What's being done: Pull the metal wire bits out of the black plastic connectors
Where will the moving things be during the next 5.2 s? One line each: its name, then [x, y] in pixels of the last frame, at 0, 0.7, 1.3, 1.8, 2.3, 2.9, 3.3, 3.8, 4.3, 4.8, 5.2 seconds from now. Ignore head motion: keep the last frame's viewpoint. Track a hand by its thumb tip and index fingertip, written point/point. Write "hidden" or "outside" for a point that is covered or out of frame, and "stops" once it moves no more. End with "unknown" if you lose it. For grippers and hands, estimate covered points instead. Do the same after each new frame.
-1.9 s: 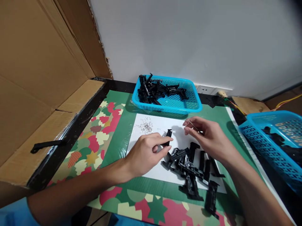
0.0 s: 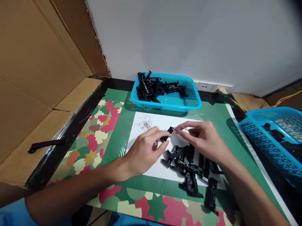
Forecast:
thin metal pick: [185, 129] [184, 132] hidden hidden [182, 131] [180, 133] [179, 134] [179, 134] [178, 132] [178, 129] [177, 127]
right hand: [177, 130]/[176, 132] [176, 133]/[177, 128] [179, 136]/[174, 134] [178, 135]/[170, 129] [177, 132]/[177, 134] [178, 133]/[176, 134] [178, 134]/[177, 136] [176, 134]/[176, 137] [176, 135]/[177, 140] [189, 123]/[187, 124] [176, 122]/[179, 125]

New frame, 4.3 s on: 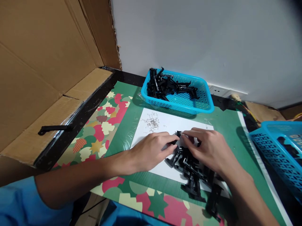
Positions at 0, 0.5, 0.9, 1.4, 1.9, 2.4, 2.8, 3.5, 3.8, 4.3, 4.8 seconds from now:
black plastic connector: [174, 140] [174, 139] [175, 139] [173, 138] [175, 137] [185, 148] [186, 150] stops
black plastic connector: hidden hidden hidden hidden hidden hidden [171, 88] [175, 133] [179, 133] [160, 121] [158, 115]
thin metal pick: [186, 133] [186, 130] [186, 128] [188, 127] [189, 127] [207, 108] hidden hidden hidden hidden hidden
left hand: [176, 146]/[181, 141] [176, 145]/[181, 141] [176, 145]/[181, 141] [175, 144]/[182, 141] [175, 143]/[181, 139] [180, 156]/[187, 150] [180, 151]/[187, 139] [178, 137]/[175, 124] [184, 145]/[178, 141] [156, 113]/[154, 132] [163, 117]/[160, 126]
right hand: [183, 136]/[183, 142] [200, 125]/[196, 127] [186, 123]/[188, 126] [186, 125]/[190, 131] [187, 123]/[191, 130] [210, 103]/[202, 109] [172, 94]/[170, 89] [186, 134]/[177, 132] [181, 129]/[181, 134] [173, 124]/[173, 126] [170, 128]/[170, 132]

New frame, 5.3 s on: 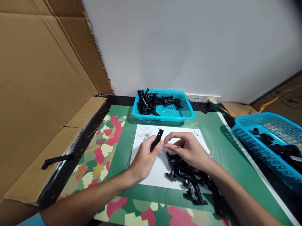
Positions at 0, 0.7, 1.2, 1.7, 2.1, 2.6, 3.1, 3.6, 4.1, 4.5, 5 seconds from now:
black plastic connector: [157, 141] [157, 142] [156, 140] [165, 149] [164, 145] [168, 148] [167, 147] [167, 148] [168, 148] stops
thin metal pick: hidden hidden hidden [184, 141] [178, 140] [178, 141] [178, 141] [177, 144] [178, 145] [186, 141] [182, 135]
left hand: [164, 140]/[161, 148] [165, 142]/[162, 150] [163, 140]/[166, 141] [168, 152]/[164, 145] [169, 150]/[169, 149] [170, 151]/[169, 150] [169, 152]/[170, 151] [169, 151]/[170, 152] [170, 152]/[169, 152] [170, 152]/[169, 152] [170, 155]/[170, 152]
right hand: [164, 144]/[165, 147] [165, 143]/[165, 148] [169, 143]/[172, 147] [178, 139]/[179, 144] [175, 141]/[175, 145] [176, 142]/[176, 144] [177, 143]/[176, 144] [178, 145]/[176, 146] [177, 146]/[176, 150] [181, 141]/[178, 142] [178, 134]/[177, 140]

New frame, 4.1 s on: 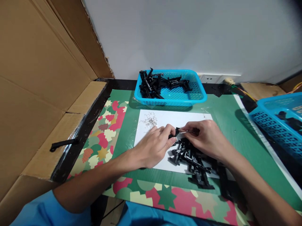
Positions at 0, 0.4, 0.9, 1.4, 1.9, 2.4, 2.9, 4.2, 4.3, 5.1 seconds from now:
black plastic connector: [173, 133] [174, 133] [175, 134] [175, 134] [175, 132] [174, 130] [184, 144] stops
black plastic connector: hidden hidden hidden hidden hidden hidden [163, 94] [138, 105] [142, 104] [159, 115]
thin metal pick: [185, 130] [194, 126] [190, 120] [189, 120] [192, 118] [202, 98] hidden hidden hidden hidden
left hand: [176, 137]/[175, 138] [176, 138]/[175, 137] [176, 141]/[175, 137] [170, 138]/[172, 140] [172, 137]/[172, 138] [173, 137]/[176, 131] [181, 150]/[186, 141] [143, 108]/[138, 109] [143, 107]/[138, 109] [163, 122]/[162, 122]
right hand: [184, 131]/[183, 135] [189, 126]/[185, 127] [186, 119]/[185, 125] [183, 119]/[183, 125] [187, 117]/[184, 123] [200, 99]/[195, 101] [163, 98]/[166, 98] [166, 121]/[167, 120] [161, 128]/[162, 128] [173, 122]/[174, 125]

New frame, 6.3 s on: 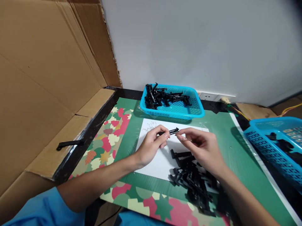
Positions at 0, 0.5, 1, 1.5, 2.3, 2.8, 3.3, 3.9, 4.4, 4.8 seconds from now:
black plastic connector: [170, 132] [173, 133] [176, 142] [176, 142] [175, 142] [177, 142] [181, 142] [181, 142] [181, 143] [178, 143]
thin metal pick: hidden hidden [193, 139] [187, 141] [186, 142] [188, 141] [188, 136] [189, 130] [190, 133] [200, 126]
left hand: [171, 133]/[168, 138] [174, 137]/[175, 139] [180, 147]/[178, 143] [179, 148]/[180, 148] [176, 146]/[179, 147] [178, 145]/[180, 146] [179, 144]/[180, 145] [178, 145]/[180, 147] [179, 145]/[181, 147] [177, 148]/[182, 141]
right hand: [178, 136]/[177, 137] [178, 137]/[178, 139] [187, 140]/[189, 143] [184, 140]/[184, 143] [184, 141]/[184, 145] [187, 141]/[185, 146] [195, 131]/[188, 132] [184, 129]/[183, 135] [183, 133]/[182, 137] [193, 126]/[191, 133]

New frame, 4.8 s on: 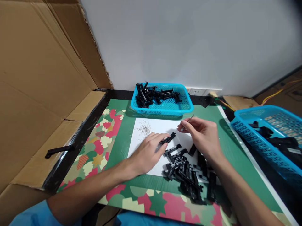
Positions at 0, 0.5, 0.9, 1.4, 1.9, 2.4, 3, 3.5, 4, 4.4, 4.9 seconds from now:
black plastic connector: [167, 139] [174, 150] [170, 150] stops
black plastic connector: hidden hidden [159, 99] [161, 131] [164, 151] [171, 169] [164, 158] [159, 130] [165, 135] [161, 132] [161, 131]
thin metal pick: [188, 121] [167, 96] hidden hidden hidden hidden hidden hidden hidden hidden hidden
left hand: [168, 144]/[173, 137] [170, 151]/[178, 148] [165, 143]/[173, 141] [155, 127]/[163, 125] [170, 151]/[175, 152] [177, 172]/[185, 166] [169, 163]/[181, 152] [164, 137]/[168, 138] [165, 138]/[164, 148] [164, 137]/[164, 145] [163, 137]/[169, 140]
right hand: [182, 122]/[181, 128] [163, 100]/[166, 100] [159, 101]/[159, 97] [160, 134]/[161, 131] [158, 127]/[161, 129] [149, 138]/[150, 138] [159, 130]/[162, 132] [168, 137]/[172, 138] [167, 141]/[170, 143] [168, 137]/[168, 138] [174, 129]/[175, 133]

